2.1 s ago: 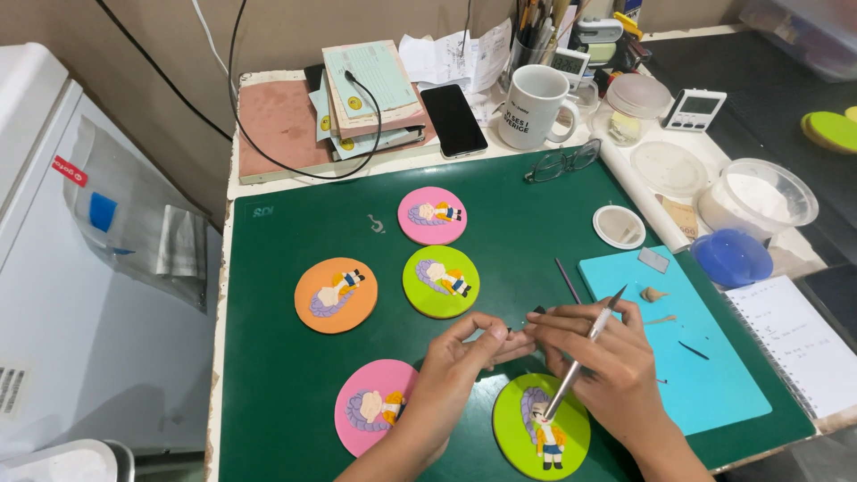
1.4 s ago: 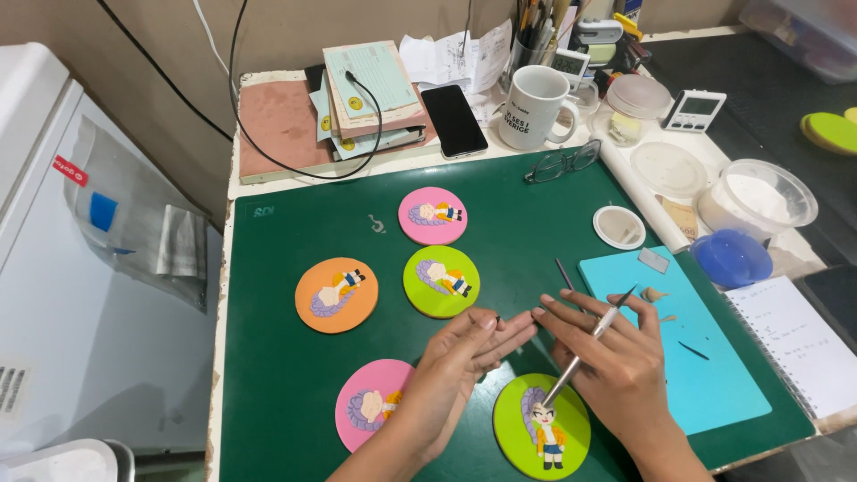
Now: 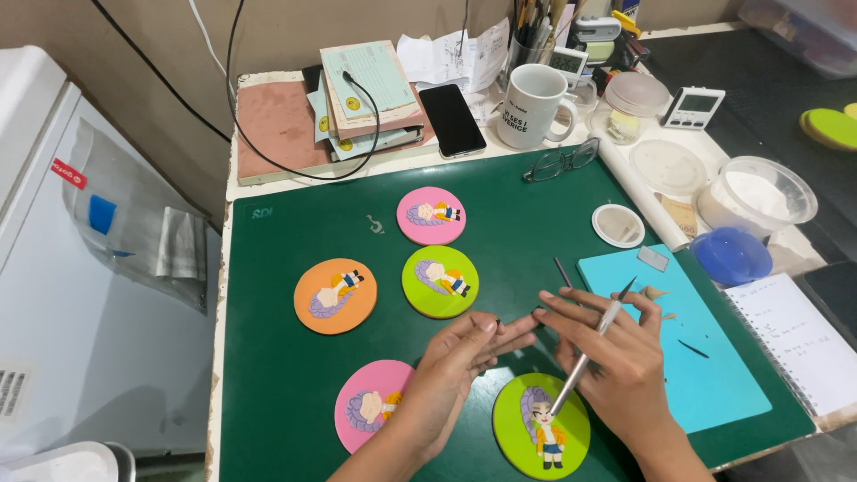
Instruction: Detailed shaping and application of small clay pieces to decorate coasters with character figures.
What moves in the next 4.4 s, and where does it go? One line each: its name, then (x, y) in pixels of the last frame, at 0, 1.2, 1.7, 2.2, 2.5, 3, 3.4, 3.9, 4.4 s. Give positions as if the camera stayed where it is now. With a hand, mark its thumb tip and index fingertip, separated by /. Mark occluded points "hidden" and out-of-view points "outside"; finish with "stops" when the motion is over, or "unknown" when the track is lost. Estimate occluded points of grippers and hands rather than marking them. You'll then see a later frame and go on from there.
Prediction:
small black clay piece: (498, 321) (529, 348) (521, 342) (503, 326) (501, 324) stops
left hand: (495, 319)/(499, 339) (531, 357)/(532, 364) (522, 343)/(528, 352) (501, 324)/(501, 343) (500, 325)/(496, 342) (495, 319)/(489, 342) (498, 321)/(500, 339) (498, 321)/(504, 338) (494, 317)/(493, 341)
right hand: (563, 330)/(540, 320) (536, 357)/(539, 353) (550, 343)/(546, 337) (567, 329)/(537, 316) (571, 332)/(536, 314) (582, 334)/(536, 304) (575, 331)/(532, 302) (575, 330)/(533, 301) (584, 333)/(535, 303)

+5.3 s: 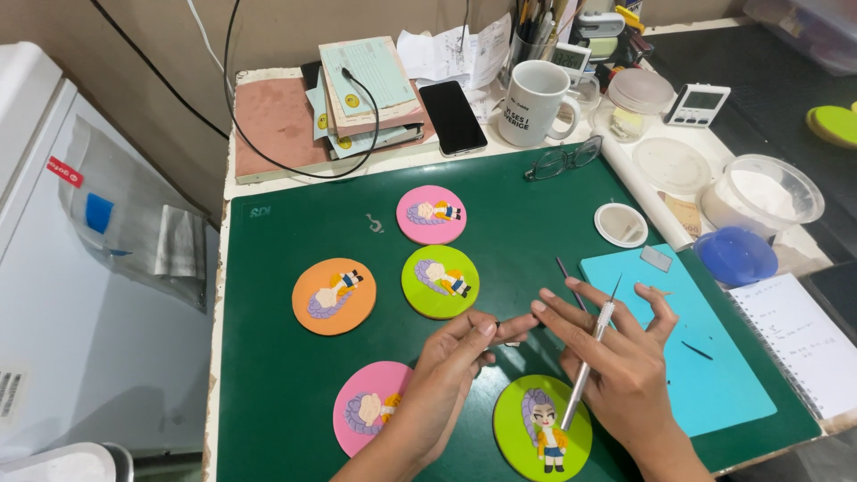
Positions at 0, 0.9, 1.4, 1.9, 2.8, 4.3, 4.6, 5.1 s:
silver craft knife: (593, 351) (615, 357) (606, 352) (629, 373) (630, 413) (602, 422) (602, 422) (627, 419)
lime green coaster with character figure: (542, 428) (542, 428) (542, 428) (542, 428) (547, 406) stops
small black clay piece: (497, 324) (516, 339) (520, 342) hidden hidden hidden hidden hidden
left hand: (493, 319)/(491, 340) (513, 336)/(520, 353) (520, 345)/(529, 351) (530, 370)/(526, 374) (519, 373)/(511, 370) (539, 403)/(533, 397) (540, 408)/(534, 401) (539, 409)/(538, 404)
right hand: (587, 333)/(537, 310) (561, 337)/(560, 341) (555, 336)/(556, 344) (572, 362)/(576, 357) (581, 405)/(580, 390) (556, 413)/(554, 401) (558, 413)/(553, 400) (584, 400)/(574, 390)

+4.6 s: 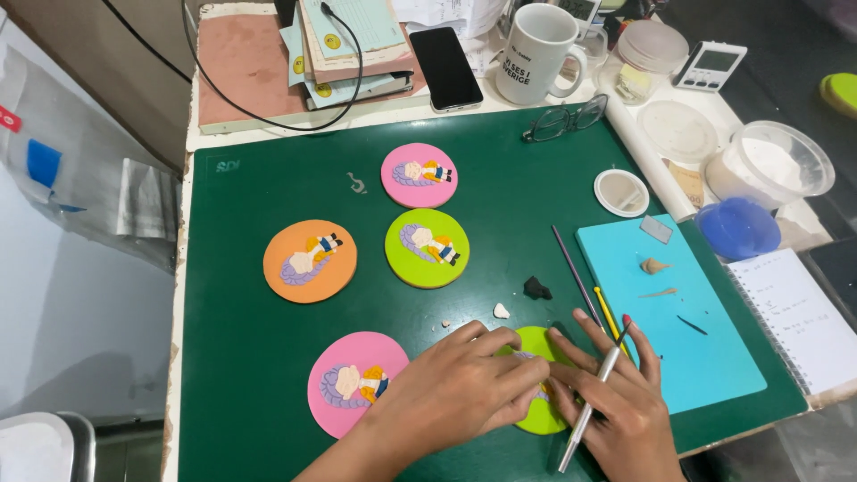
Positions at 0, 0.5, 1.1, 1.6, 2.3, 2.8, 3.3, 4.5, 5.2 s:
silver craft knife: (595, 398) (622, 395) (619, 397) (617, 398) (606, 395) (609, 397) (612, 397) (621, 392) (621, 393)
left hand: (530, 384)/(525, 376) (529, 384)/(529, 379) (528, 371)/(521, 369) (530, 367)/(520, 364) (536, 372)/(533, 368) (536, 372)/(529, 371) (537, 374)/(532, 371) (534, 342)/(529, 357) (529, 334)/(522, 355)
right hand: (548, 388)/(544, 375) (577, 375)/(567, 365) (575, 384)/(568, 381) (575, 391)/(566, 382) (541, 383)/(542, 370) (543, 381)/(545, 372) (550, 379)/(551, 374) (587, 363)/(569, 339) (588, 362)/(572, 336)

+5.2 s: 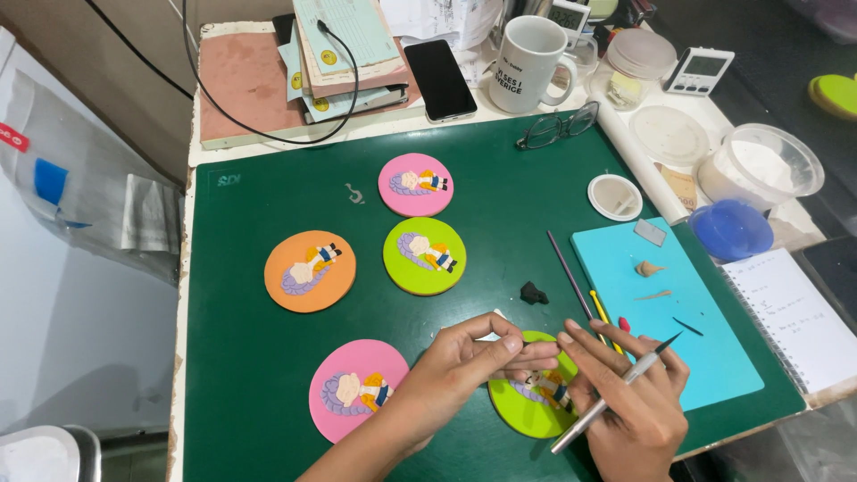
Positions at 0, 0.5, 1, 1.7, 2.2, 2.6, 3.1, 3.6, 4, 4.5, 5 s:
small black clay piece: (524, 341) (522, 340) (532, 353) (540, 360) (534, 358) (532, 355) (524, 345) (518, 337) (521, 341) stops
left hand: (523, 337)/(516, 358) (522, 333)/(513, 352) (530, 353)/(527, 363) (535, 362)/(531, 371) (531, 355)/(524, 367) (529, 352)/(526, 365) (523, 339)/(520, 356) (519, 326)/(507, 349) (523, 333)/(512, 354) stops
right hand: (583, 364)/(566, 338) (586, 362)/(562, 338) (560, 359)/(558, 360) (548, 367)/(549, 365) (559, 365)/(564, 365) (561, 362)/(567, 363) (589, 355)/(557, 340) (590, 346)/(561, 329) (585, 358)/(561, 341) (595, 365)/(563, 347) (599, 368)/(564, 349)

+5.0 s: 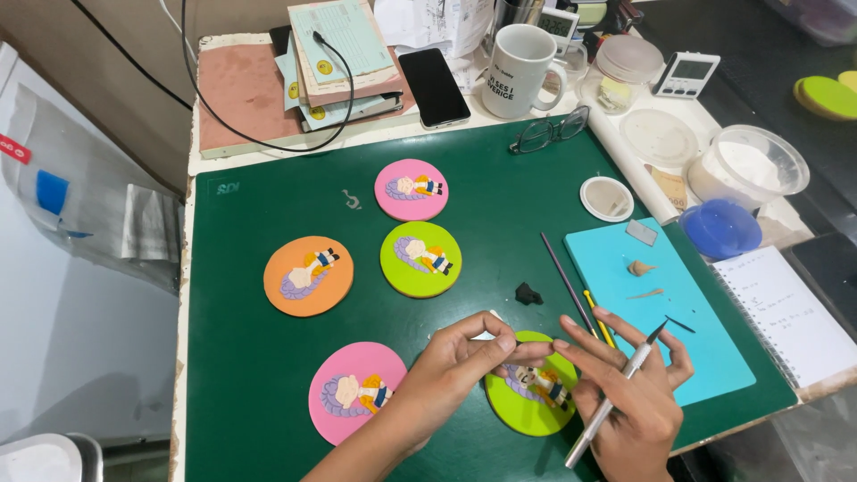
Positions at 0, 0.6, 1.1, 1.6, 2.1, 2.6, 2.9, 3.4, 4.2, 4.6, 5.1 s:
silver craft knife: (616, 392) (587, 409) (583, 407) (606, 405) (600, 397) (601, 398) (608, 397) (599, 398) (595, 403) (589, 406) (611, 382)
left hand: (517, 334)/(510, 354) (510, 354)/(505, 346) (512, 354)/(504, 348) (510, 354)/(505, 348) (510, 353)/(504, 349) (511, 354)/(505, 348) (511, 354)/(504, 349) (510, 354)/(504, 351) (511, 355)/(504, 349) (507, 350)/(503, 343) (491, 334)/(486, 330)
right hand: (592, 367)/(558, 349) (553, 389)/(528, 384) (554, 391)/(525, 383) (567, 384)/(545, 376) (563, 386)/(549, 376) (564, 387)/(550, 377) (571, 385)/(557, 377) (565, 391)/(541, 381) (563, 392)/(542, 383) (561, 394)/(542, 385) (561, 383)/(564, 354)

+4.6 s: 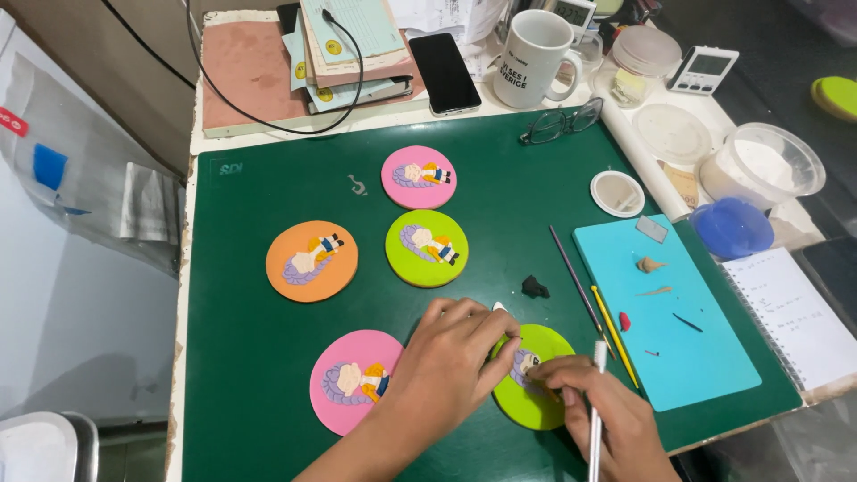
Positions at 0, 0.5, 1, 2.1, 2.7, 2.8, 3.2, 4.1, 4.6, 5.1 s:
silver craft knife: (597, 404) (620, 380) (633, 416) (700, 392) (657, 386) (656, 383) (646, 386) (637, 388) (657, 405) (642, 407)
lime green coaster with character figure: (533, 376) (535, 377) (533, 412) (536, 410) (537, 417) stops
yellow sculpting tool: (616, 336) (616, 336) (616, 336) (616, 336) (616, 336) (616, 336) (618, 324) (631, 367) (647, 396) (634, 390)
thin purple paintbrush: (583, 291) (583, 291) (583, 291) (583, 291) (583, 291) (583, 291) (587, 289) (554, 295) stops
left hand: (516, 344)/(512, 337) (500, 328)/(495, 324) (508, 352)/(503, 340) (508, 362)/(550, 315) (540, 438)/(557, 361) (539, 444)/(556, 360) (541, 441)/(557, 362) (508, 384)/(545, 355) (496, 405)/(529, 392) (500, 409)/(525, 408)
right hand: (569, 391)/(549, 381) (569, 380)/(572, 350) (579, 405)/(578, 365) (664, 369)/(629, 374) (622, 374)/(618, 352) (619, 372)/(623, 350) (616, 371)/(616, 345) (592, 384)/(594, 375) (613, 400)/(604, 398) (598, 399)/(590, 400)

